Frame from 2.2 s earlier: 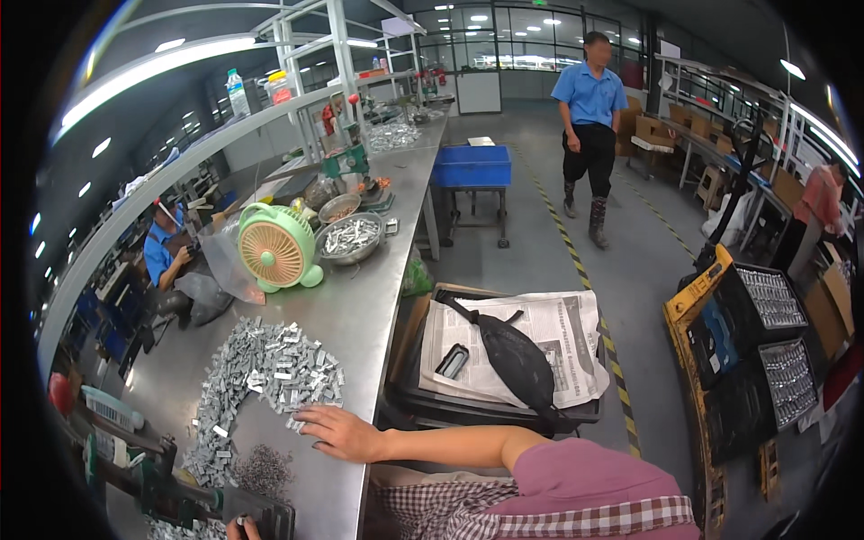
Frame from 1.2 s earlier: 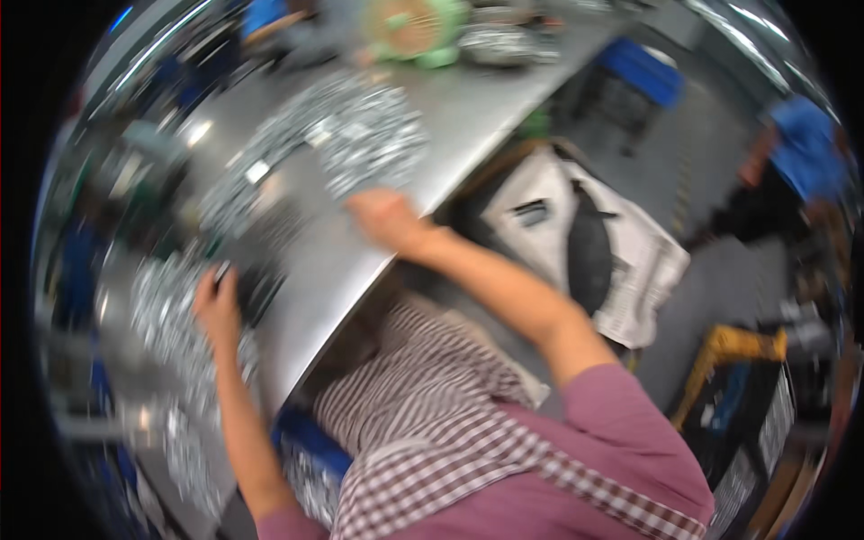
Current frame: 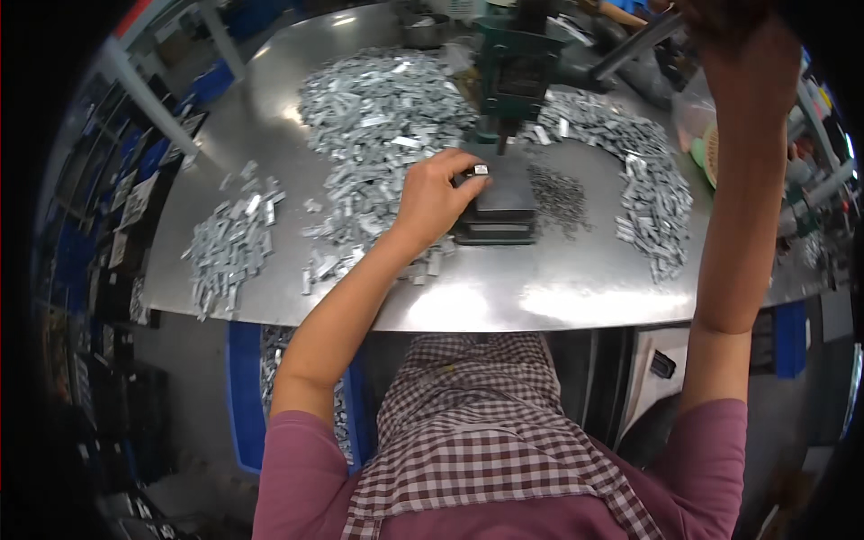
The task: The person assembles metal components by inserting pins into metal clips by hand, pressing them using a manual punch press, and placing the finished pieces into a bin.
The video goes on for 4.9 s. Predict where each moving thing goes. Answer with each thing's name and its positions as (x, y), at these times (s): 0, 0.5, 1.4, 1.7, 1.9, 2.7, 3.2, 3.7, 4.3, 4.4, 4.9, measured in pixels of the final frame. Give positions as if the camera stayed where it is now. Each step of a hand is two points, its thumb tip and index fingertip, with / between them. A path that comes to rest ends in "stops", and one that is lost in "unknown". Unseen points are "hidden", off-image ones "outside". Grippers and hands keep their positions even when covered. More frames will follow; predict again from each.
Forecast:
press lever with red knob: (645, 38) (669, 29) (622, 69) (622, 69) (622, 69) (622, 69) (622, 69) (622, 69) (622, 69) (622, 69) (625, 40)
small silver metal clip: (477, 170) (312, 178) hidden hidden hidden hidden hidden hidden hidden hidden hidden
small silver metal clip: hidden hidden (441, 240) (521, 271) (536, 266) (525, 256) (511, 190) (521, 197) (504, 177) (498, 170) (492, 165)
flat metal insert piece: hidden hidden (635, 212) (610, 256) (599, 263) (618, 226) hidden hidden hidden hidden hidden
left hand: (482, 181)/(477, 166) (300, 200)/(305, 186) (446, 252)/(445, 247) (526, 266)/(525, 263) (537, 265)/(540, 254) (530, 254)/(530, 246) (513, 201)/(511, 192) (521, 209)/(516, 194) (508, 190)/(503, 178) (503, 181)/(494, 170) (497, 176)/(484, 168)

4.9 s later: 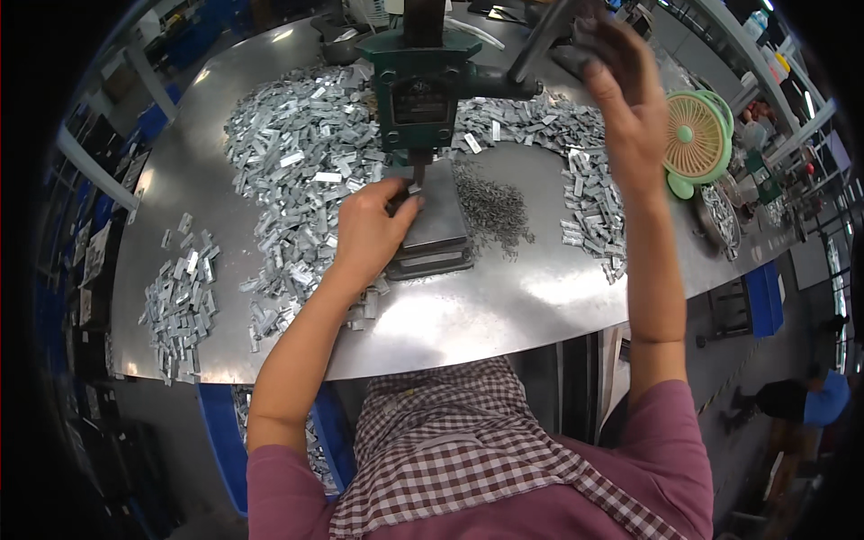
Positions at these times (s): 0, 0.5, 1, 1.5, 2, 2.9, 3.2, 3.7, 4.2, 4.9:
press lever with red knob: (547, 30) outside outside outside outside outside (641, 114) (554, 20) (543, 49) (543, 49)
small silver metal clip: (412, 190) (412, 197) (410, 215) (424, 220) (448, 212) (429, 187) (426, 188) (227, 246) hidden hidden
left hand: (418, 202)/(405, 194) (415, 209)/(404, 199) (412, 226)/(410, 198) (438, 226)/(432, 211) (457, 224)/(446, 208) (437, 198)/(420, 188) (432, 203)/(415, 195) (244, 242)/(239, 232) (273, 208)/(268, 200) (418, 274)/(407, 252)
right hand: (568, 73)/(582, 39) (492, 165)/(498, 160) (500, 201)/(503, 200) (453, 222)/(454, 201) (470, 208)/(466, 198) (589, 114)/(602, 62) (615, 54)/(612, 7) outside (488, 138)/(493, 130) (523, 160)/(518, 149)

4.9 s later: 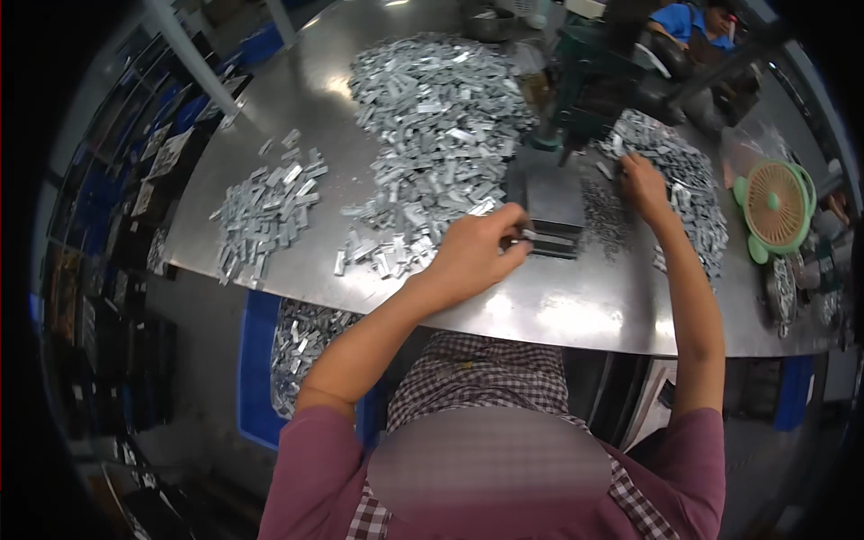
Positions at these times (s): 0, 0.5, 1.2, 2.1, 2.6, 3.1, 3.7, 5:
small silver metal clip: (522, 235) (537, 236) (551, 234) (553, 218) (551, 231) (547, 228) (555, 224) (560, 200)
flat metal insert piece: hidden (625, 190) (557, 261) (558, 229) (553, 240) hidden hidden hidden
left hand: (524, 249)/(518, 226) (537, 247)/(542, 227) (549, 243)/(555, 227) (552, 212)/(556, 214) (540, 243)/(555, 216) (548, 243)/(552, 217) (555, 236)/(559, 216) (559, 213)/(553, 197)
right hand: (624, 177)/(622, 165) (628, 198)/(629, 186) (566, 255)/(573, 234) (593, 227)/(598, 212) (561, 251)/(567, 236) (558, 248)/(563, 235) (564, 245)/(572, 231) (578, 200)/(583, 183)

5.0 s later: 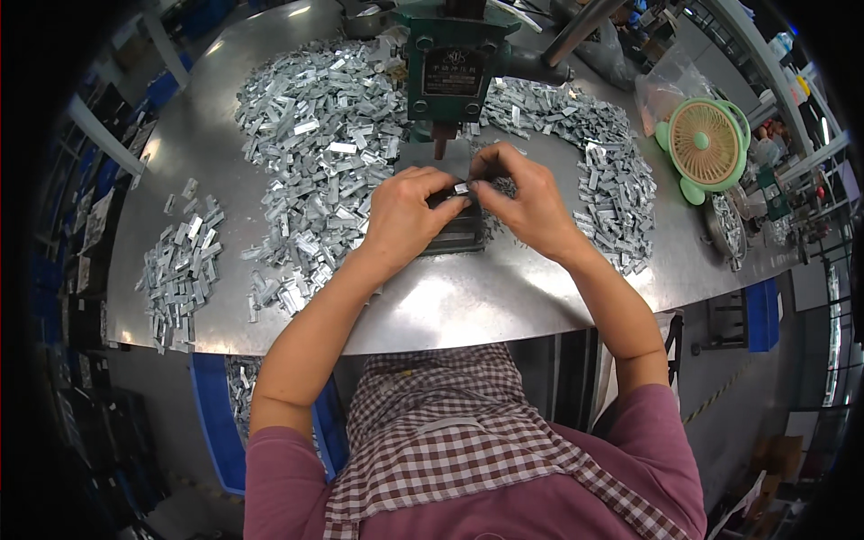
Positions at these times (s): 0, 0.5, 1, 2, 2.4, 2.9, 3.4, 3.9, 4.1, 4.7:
press lever with red knob: (583, 24) (583, 24) (583, 24) (583, 24) (583, 24) (583, 24) (583, 24) (583, 24) (583, 24) (664, 76)
small silver metal clip: (460, 189) (458, 188) (440, 175) (378, 193) (421, 187) (390, 183) (456, 209) (462, 202) (447, 185) (436, 168)
left hand: (461, 204)/(452, 187) (457, 204)/(449, 189) (444, 185)/(436, 169) (396, 208)/(397, 180) (426, 188)/(419, 182) (406, 191)/(402, 173) (458, 223)/(454, 202) (468, 216)/(460, 200) (454, 199)/(443, 186) (441, 180)/(428, 171)
right hand: (477, 187)/(481, 167) (476, 184)/(475, 165) (486, 200)/(469, 180) (545, 175)/(545, 169) (510, 170)/(509, 157) (424, 182)/(425, 167) (480, 205)/(477, 183) (485, 209)/(479, 193) (496, 210)/(484, 193) (635, 27)/outside

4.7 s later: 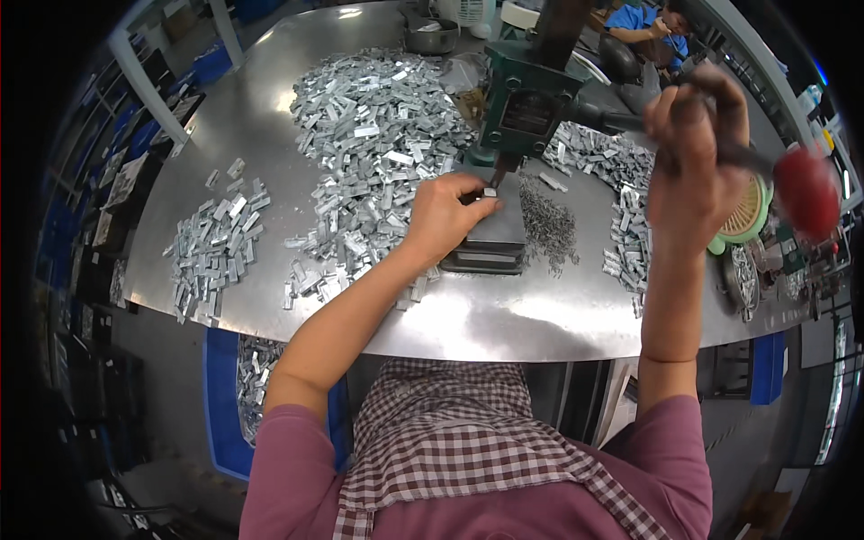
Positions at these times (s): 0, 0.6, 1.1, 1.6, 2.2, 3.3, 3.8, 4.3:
press lever with red knob: (702, 142) (615, 103) stops
small silver metal clip: hidden hidden hidden hidden hidden (272, 239) (447, 254) (441, 258)
small pile of metal clips: (216, 246) (226, 236) (232, 250) (213, 327) (248, 397) hidden hidden hidden
left hand: (491, 205)/(480, 194) (200, 267)/(191, 253) (204, 181)/(211, 168) (179, 253)/(195, 239) (201, 233)/(204, 220) (279, 253)/(269, 247) (447, 262)/(449, 238) (446, 258)/(450, 246)
right hand: (684, 101)/(682, 60) (251, 192)/(264, 165) (224, 199)/(236, 178) (185, 263)/(199, 254) (231, 355)/(222, 330) (712, 539)/(677, 536) (695, 365)/(684, 367) (612, 231)/(613, 228)

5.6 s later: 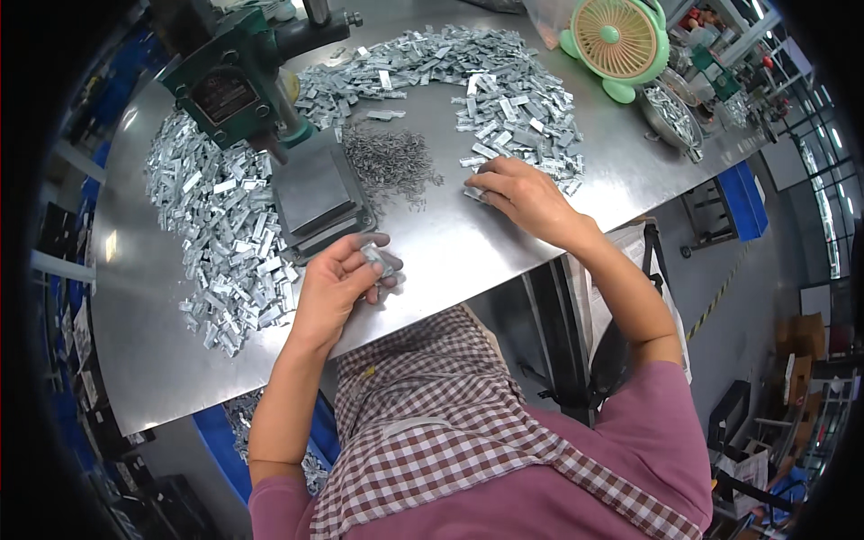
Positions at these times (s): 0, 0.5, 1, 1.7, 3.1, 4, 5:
small silver metal clip: (377, 259) (381, 242) (372, 242) (315, 192) (297, 170) (284, 207) (322, 186)
flat metal insert piece: (475, 193) (393, 251) (380, 249) hidden hidden hidden hidden
left hand: (380, 261)/(384, 237) (386, 258)/(386, 220) (371, 254)/(371, 215) (314, 205)/(316, 189) (302, 180)/(294, 173) (295, 222)/(290, 191) (330, 200)/(319, 188)
right hand: (487, 198)/(471, 182) (403, 252)/(395, 232) (391, 251)/(382, 234) (408, 127)/(407, 119) (357, 131)/(323, 106) (391, 105)/(386, 101) (319, 172)/(321, 169)

